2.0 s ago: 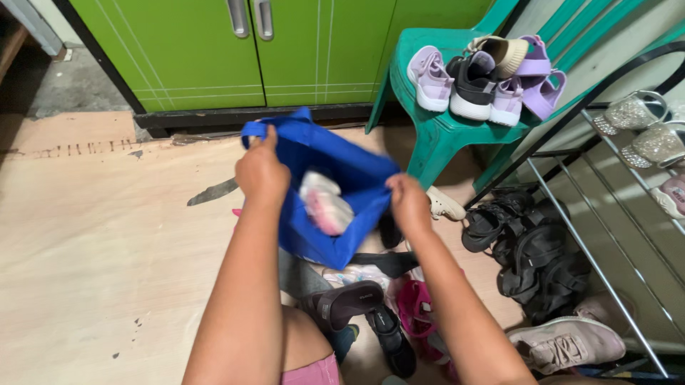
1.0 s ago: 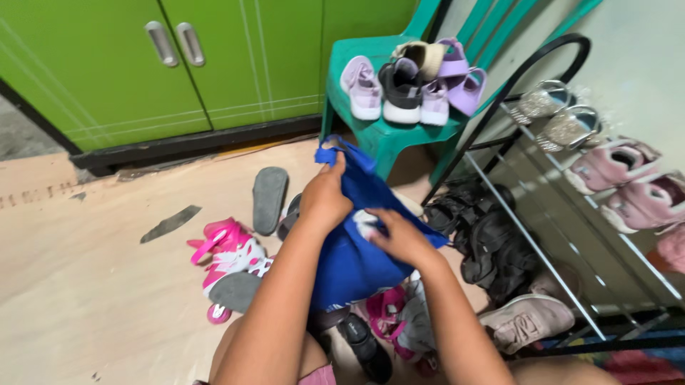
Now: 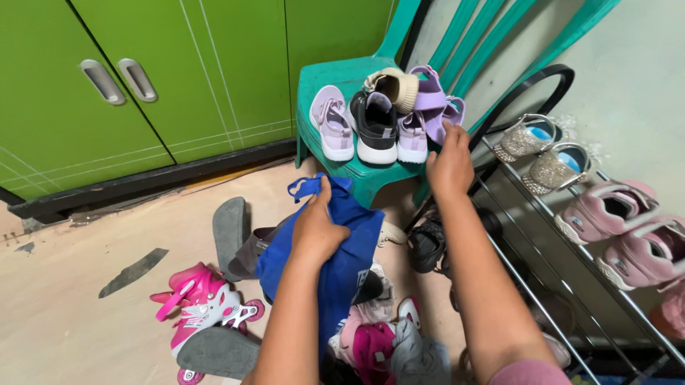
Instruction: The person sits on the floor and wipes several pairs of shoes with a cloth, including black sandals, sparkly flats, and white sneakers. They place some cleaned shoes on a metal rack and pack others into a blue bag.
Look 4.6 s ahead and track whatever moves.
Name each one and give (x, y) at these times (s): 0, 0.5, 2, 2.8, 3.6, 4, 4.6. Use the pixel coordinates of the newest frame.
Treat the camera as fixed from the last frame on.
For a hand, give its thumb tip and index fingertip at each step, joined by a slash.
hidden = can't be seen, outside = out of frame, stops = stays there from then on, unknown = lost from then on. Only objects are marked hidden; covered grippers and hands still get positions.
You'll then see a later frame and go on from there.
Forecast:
blue tote bag: (332, 262) (335, 262) (290, 308) (313, 286) (319, 277) (315, 276) (311, 285)
purple sandal: (445, 120) (464, 121) (318, 241) (315, 261) stops
cream clog: (392, 233) (392, 233) (392, 233) (392, 233) (385, 234) (378, 243) (399, 246)
left hand: (344, 233)/(320, 176) (343, 240)/(333, 171) (281, 263)/(296, 197) (300, 249)/(307, 186) (310, 249)/(308, 196) (314, 255)/(309, 194) (303, 275)/(302, 197)
right hand: (433, 155)/(446, 124) (455, 143)/(470, 122) (333, 267)/(334, 241) (386, 240)/(389, 226) (390, 254)/(402, 237) (383, 264)/(397, 251) (431, 260)/(420, 258)

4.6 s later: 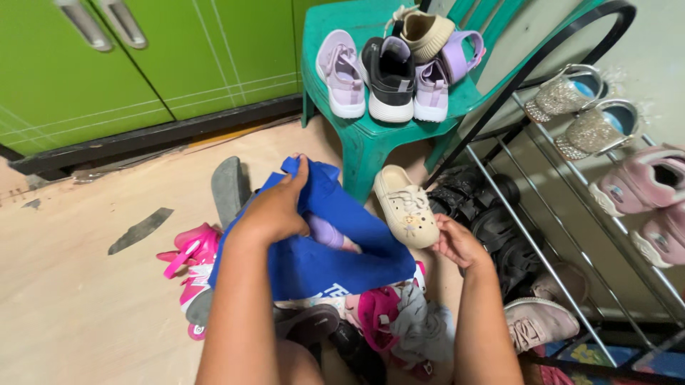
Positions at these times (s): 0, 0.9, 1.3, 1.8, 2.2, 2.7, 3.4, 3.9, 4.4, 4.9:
blue tote bag: (312, 248) (289, 265) (301, 249) (301, 239) (302, 250) (299, 266) (300, 256) (303, 244) (306, 245) (316, 264)
purple sandal: (460, 56) (460, 56) (460, 56) (465, 51) (501, 56) (333, 208) (318, 201) stops
beige knit sneaker: (425, 33) (425, 33) (425, 33) (425, 33) (425, 33) (425, 33) (425, 33) (423, 27) (444, 19) (414, 148)
left hand: (304, 238)/(303, 155) (297, 238)/(273, 155) (309, 209)/(271, 135) (300, 204)/(279, 131) (293, 214)/(277, 137) (281, 221)/(263, 146) (284, 193)/(256, 137) (292, 171)/(265, 129) (305, 197)/(281, 125) (312, 214)/(291, 146)
right hand: (439, 222)/(428, 220) (333, 226)/(327, 217) (411, 112)/(416, 97) (449, 71)/(466, 61) (502, 96)/(521, 92) (370, 214)/(367, 199) (357, 143)/(354, 131) (412, 47)/(427, 29) (434, 42)/(467, 0) (455, 166)/(486, 128)

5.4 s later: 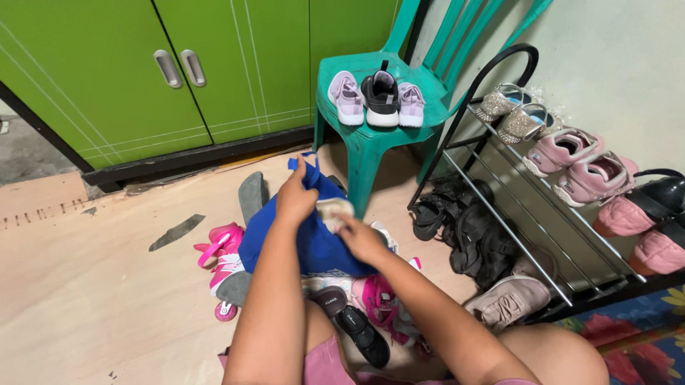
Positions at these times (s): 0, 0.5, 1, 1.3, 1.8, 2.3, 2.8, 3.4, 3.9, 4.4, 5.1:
blue tote bag: (310, 235) (313, 232) (307, 225) (306, 230) (209, 240) (166, 284) (158, 278) (158, 293) (153, 300) stops
purple sandal: (317, 200) (307, 207) (295, 214) (267, 220) (205, 234) (159, 278) (139, 275) hidden hidden hidden hidden
light gray cloth: (415, 297) (415, 297) (415, 297) (415, 297) (415, 297) (415, 297) (415, 297) (415, 297) (415, 297) (415, 297) (429, 313)
left hand: (312, 192)/(299, 153) (285, 195)/(264, 160) (257, 187)/(236, 157) (246, 184)/(223, 164) (128, 196)/(64, 197) (89, 248)/(56, 259) (84, 250)/(40, 260) (147, 265)/(123, 271) (229, 231)/(215, 217) (351, 204)/(331, 175) (384, 238)/(377, 212)
right hand: (337, 228)/(333, 211) (353, 261)/(372, 253) (374, 205)/(369, 201) (368, 177)/(368, 183) (276, 188)/(281, 193) (225, 224)/(224, 227) (222, 219)/(220, 221) (224, 239)/(222, 237) (250, 245)/(258, 224) (391, 220)/(405, 202) (417, 301)/(417, 303)

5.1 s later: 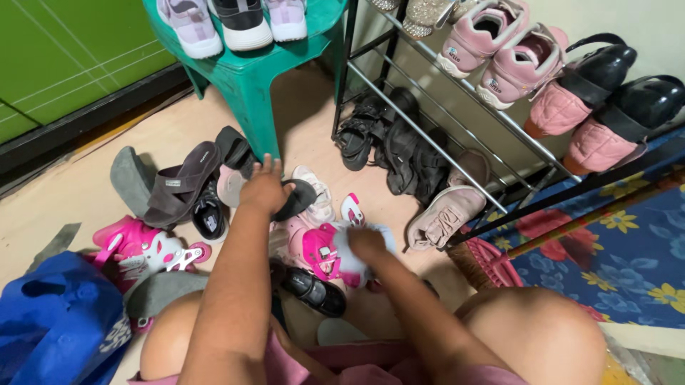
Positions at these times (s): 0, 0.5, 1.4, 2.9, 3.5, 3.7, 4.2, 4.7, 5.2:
light gray cloth: (362, 248) (336, 183) (332, 206) (284, 235) (311, 194) (300, 201) (319, 198) (246, 227) (273, 226)
black patent strap shoe: (312, 290) (312, 290) (315, 295) (260, 164) (264, 199) (263, 222) (269, 227) (195, 175) (235, 155)
left hand: (293, 187)/(279, 158) (292, 138)/(291, 161) (307, 287)/(301, 286) (217, 113)/(250, 111) (253, 147)/(270, 147) (253, 156)/(262, 145) (263, 164)/(272, 146) (144, 146)/(147, 132) (208, 156)/(166, 157)
right hand: (351, 237)/(353, 239) (367, 144)/(363, 143) (346, 161)/(332, 139) (283, 163)/(298, 124) (323, 143)/(325, 135) (273, 192)/(272, 181) (333, 135)/(319, 129) (243, 220)/(238, 208) (280, 185)/(295, 164)

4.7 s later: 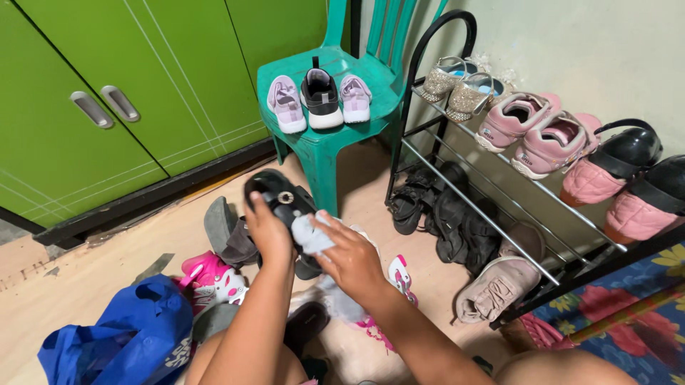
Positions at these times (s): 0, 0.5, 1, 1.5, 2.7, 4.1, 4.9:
light gray cloth: (326, 257) (349, 256) (397, 242) (382, 246) (383, 257) (377, 255) (354, 296)
black patent strap shoe: (285, 219) (318, 205) (342, 234) (343, 235) (356, 202) (330, 201) (358, 213)
left hand: (253, 195)/(255, 185) (298, 205)/(266, 204) (317, 212)/(342, 217) (330, 216)/(352, 196) (341, 227)/(331, 173) (334, 235)/(299, 174) (354, 259)/(336, 181)
right hand: (317, 257)/(315, 246) (350, 231)/(363, 215) (399, 201)/(403, 193) (389, 199)/(404, 169) (419, 193)/(416, 177) (416, 189)/(413, 189) (364, 220)/(367, 211)

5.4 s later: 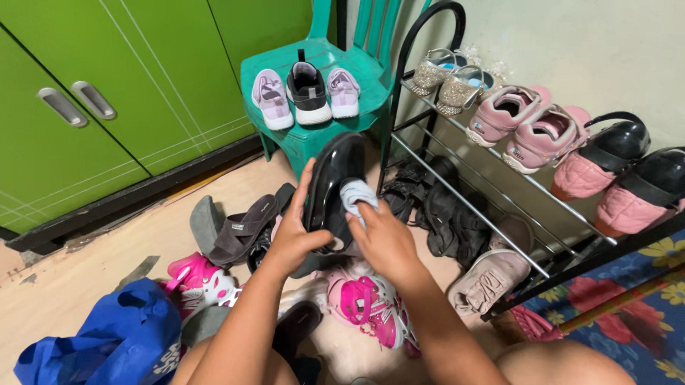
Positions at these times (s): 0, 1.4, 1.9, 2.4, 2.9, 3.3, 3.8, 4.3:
light gray cloth: (360, 200) (359, 286) (390, 233) (380, 246) (375, 278) (360, 216) (404, 238) (373, 207)
black patent strap shoe: (335, 192) (321, 188) (316, 186) (370, 214) (367, 208) (345, 191) (322, 191) (363, 247)
left hand: (330, 237)/(313, 162) (289, 184)/(311, 182) (281, 180)/(315, 181) (348, 215)/(364, 211) (352, 212)/(354, 195) (321, 185)/(326, 180) (295, 178)/(306, 178) (350, 212)/(357, 201)
right hand: (351, 217)/(357, 208) (365, 248)/(355, 226) (388, 211)/(383, 193) (379, 210)/(380, 213) (361, 205)/(381, 191) (341, 226)/(361, 185) (439, 179)/(419, 176) (367, 204)/(377, 171)

